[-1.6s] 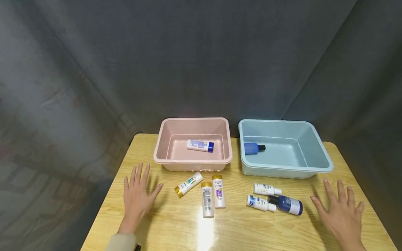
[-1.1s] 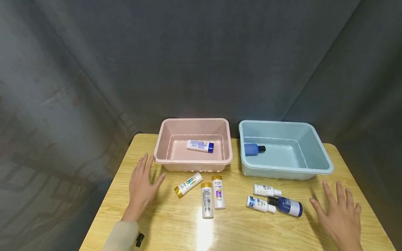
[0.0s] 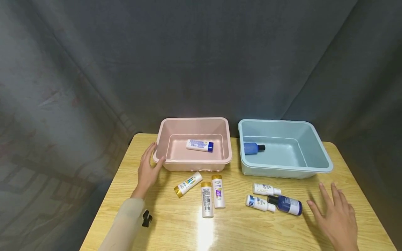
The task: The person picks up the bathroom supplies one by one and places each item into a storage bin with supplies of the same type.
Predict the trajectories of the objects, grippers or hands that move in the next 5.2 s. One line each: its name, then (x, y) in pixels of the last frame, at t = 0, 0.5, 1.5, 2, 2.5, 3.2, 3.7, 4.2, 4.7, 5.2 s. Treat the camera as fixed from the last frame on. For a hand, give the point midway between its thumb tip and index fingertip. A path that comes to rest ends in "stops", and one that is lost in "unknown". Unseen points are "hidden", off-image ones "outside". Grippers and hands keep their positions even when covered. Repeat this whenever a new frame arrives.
right hand: (322, 193) (316, 194) (291, 202) (272, 201) (253, 204) (233, 197) (225, 191) (219, 186) stops

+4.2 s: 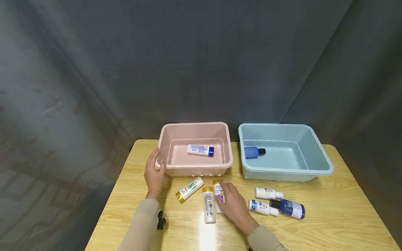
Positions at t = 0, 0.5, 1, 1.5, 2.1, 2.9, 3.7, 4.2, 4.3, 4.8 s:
white bottle with gold cap and purple label: (219, 196) (218, 196) (219, 194) (218, 193) (214, 192) (205, 190) (202, 179) (201, 171) (200, 170) (198, 161)
right hand: (220, 190) (219, 190) (219, 192) (218, 191) (214, 192) (206, 192) (203, 180) (201, 173) (200, 172) (199, 163)

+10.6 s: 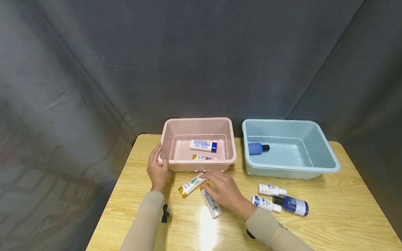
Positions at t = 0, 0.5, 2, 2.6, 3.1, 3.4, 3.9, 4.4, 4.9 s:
right hand: (203, 184) (208, 186) (208, 195) stops

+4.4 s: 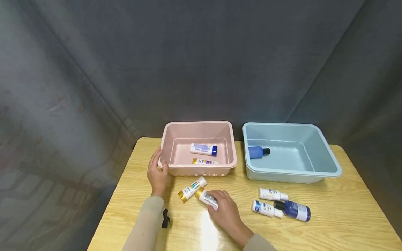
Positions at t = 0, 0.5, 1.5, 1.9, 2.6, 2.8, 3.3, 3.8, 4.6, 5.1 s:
white bottle with gold cap and gray label: (210, 200) (210, 200) (207, 198) (205, 194) (203, 182) (201, 179) (201, 171) (203, 164) (204, 158) (204, 154)
right hand: (210, 202) (210, 202) (207, 201) (204, 197) (203, 183) (202, 181) (202, 174) (204, 166) (204, 159) (205, 156)

